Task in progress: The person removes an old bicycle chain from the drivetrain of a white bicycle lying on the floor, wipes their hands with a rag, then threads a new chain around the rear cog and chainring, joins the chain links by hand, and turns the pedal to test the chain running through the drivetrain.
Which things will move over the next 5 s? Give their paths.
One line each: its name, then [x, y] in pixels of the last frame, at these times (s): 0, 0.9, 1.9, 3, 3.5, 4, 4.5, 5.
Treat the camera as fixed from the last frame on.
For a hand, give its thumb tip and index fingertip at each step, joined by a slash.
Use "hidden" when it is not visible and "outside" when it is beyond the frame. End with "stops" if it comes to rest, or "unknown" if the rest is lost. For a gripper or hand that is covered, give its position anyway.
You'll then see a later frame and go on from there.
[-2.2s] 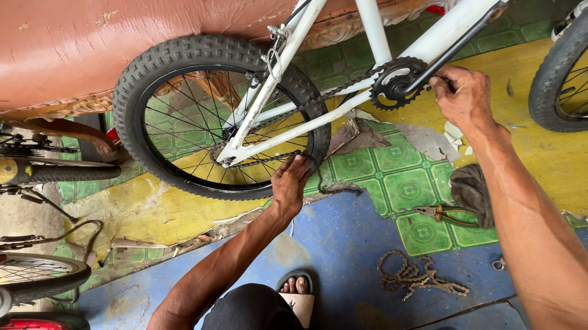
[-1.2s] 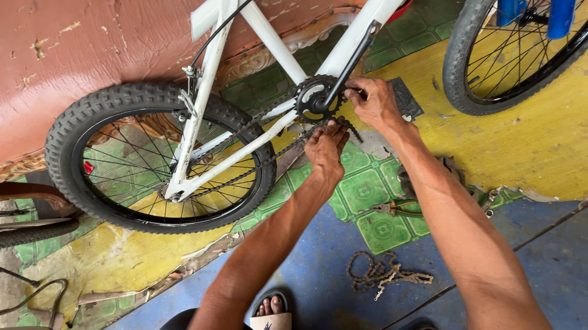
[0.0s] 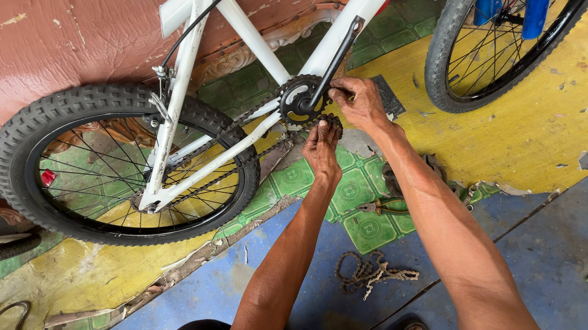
black bicycle chain: [266, 151] [258, 152] [267, 158] [256, 161] [260, 160] [261, 157] [249, 163] [245, 167]
left hand: [322, 117]/[327, 113] [305, 111]/[310, 136] [319, 123]/[324, 123] [316, 122]/[323, 116] [314, 123]/[325, 118] [287, 210]/[286, 204] [131, 216]/[131, 208] [139, 213]/[140, 214]
right hand: [331, 92]/[331, 84] [325, 93]/[324, 87] [332, 102]/[329, 97] [326, 114]/[322, 99] [323, 110]/[320, 99] [326, 107]/[322, 97] [328, 104]/[325, 98] [328, 107]/[327, 102]

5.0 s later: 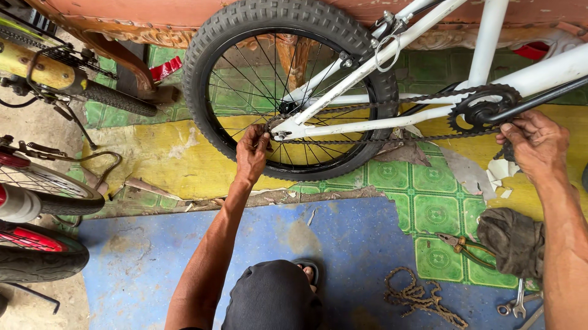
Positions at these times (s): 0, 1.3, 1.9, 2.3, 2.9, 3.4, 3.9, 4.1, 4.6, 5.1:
black bicycle chain: [386, 140] [387, 140] [388, 142] [387, 141] [387, 150] [388, 149] [380, 154] [382, 154] [369, 165] [259, 131]
left hand: [268, 132]/[268, 134] [265, 125]/[266, 123] [265, 127]/[268, 126] [267, 130]/[266, 133] [270, 137]/[263, 122] [266, 138]/[263, 122] [266, 139]/[263, 124] [266, 137]/[263, 122] [251, 130]/[255, 118] [236, 106]/[246, 97]
right hand: [503, 125]/[505, 119] [503, 127]/[506, 121] [503, 125]/[505, 118] [504, 128]/[506, 117] [502, 127]/[506, 120] [502, 126]/[504, 121] [502, 126]/[507, 110] [502, 127]/[507, 110] [520, 118]/[526, 103] outside

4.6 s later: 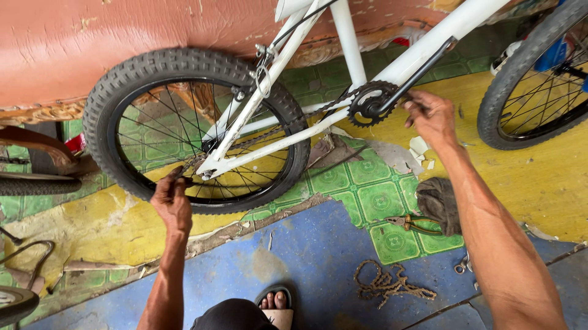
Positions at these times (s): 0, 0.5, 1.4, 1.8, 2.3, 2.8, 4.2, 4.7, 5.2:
black bicycle chain: [299, 179] [175, 179] [50, 181] [3, 180] [6, 233] [272, 210] [242, 263] [251, 260] [251, 260]
dirty grey-brown rag: [438, 204] [438, 204] [438, 204] [438, 204] [438, 204] [438, 204] [438, 204] [449, 199] [443, 162]
left hand: [179, 178]/[179, 166] [150, 161]/[159, 150] outside outside outside/[4, 192] [245, 200]/[257, 189] [214, 254]/[218, 245] [302, 224]/[307, 211] [413, 149]/[433, 162]
right hand: [406, 104]/[406, 91] [448, 32]/[439, 23] [296, 120]/[292, 110] [262, 136]/[261, 131] [286, 169]/[285, 160] [295, 244]/[283, 206] [344, 239]/[343, 234] [452, 197]/[466, 173] [443, 170]/[448, 162]

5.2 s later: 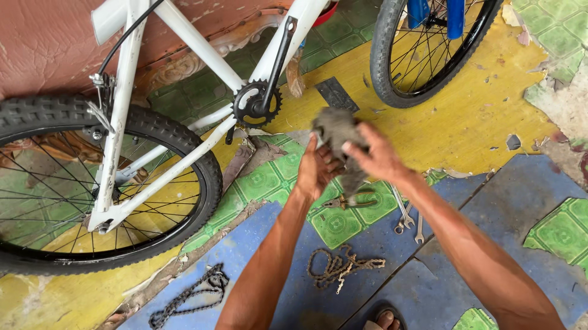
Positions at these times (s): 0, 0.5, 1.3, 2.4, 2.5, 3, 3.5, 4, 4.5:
dirty grey-brown rag: [338, 142] [337, 177] [341, 167] [324, 151] [305, 150] [301, 165] [318, 181] [344, 161] [329, 173]
left hand: [314, 136]/[340, 141] [305, 152]/[356, 163] [293, 163]/[346, 156] [266, 153]/[303, 136] [283, 150]/[310, 142] [285, 154]/[300, 147] [297, 149]/[327, 154] [306, 152]/[334, 150] [321, 159]/[334, 156]
right hand: [344, 148]/[349, 139] [336, 136]/[344, 156] [356, 127]/[347, 139] [339, 139]/[331, 149] [309, 161]/[307, 154] [300, 187]/[290, 179] [304, 170]/[309, 154] [369, 109]/[344, 123] [323, 138]/[318, 144]

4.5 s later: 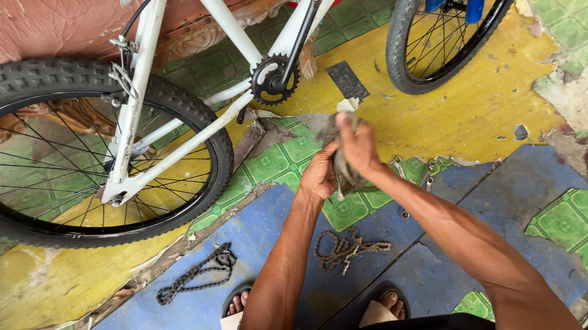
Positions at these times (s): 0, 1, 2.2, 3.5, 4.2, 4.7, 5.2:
dirty grey-brown rag: [342, 154] [345, 142] [411, 145] stops
left hand: [336, 139]/[348, 137] [258, 126]/[303, 92] [334, 203]/[336, 199] [343, 211]/[341, 204] [334, 206]/[334, 202] [333, 204]/[333, 200] [333, 199]/[333, 196]
right hand: [339, 117]/[333, 124] [349, 107]/[346, 124] [367, 182]/[381, 179] [346, 206]/[343, 202] [338, 205]/[334, 194] [336, 202]/[336, 196] [331, 203]/[334, 200]

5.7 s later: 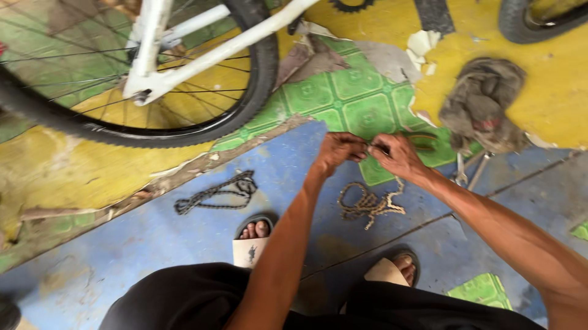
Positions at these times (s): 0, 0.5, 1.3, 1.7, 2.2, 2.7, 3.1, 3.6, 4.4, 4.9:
left hand: [367, 143]/[368, 140] [363, 141]/[365, 137] [365, 140]/[367, 135] [363, 137]/[365, 134] stops
right hand: [366, 148]/[370, 146] [373, 143]/[375, 136] stops

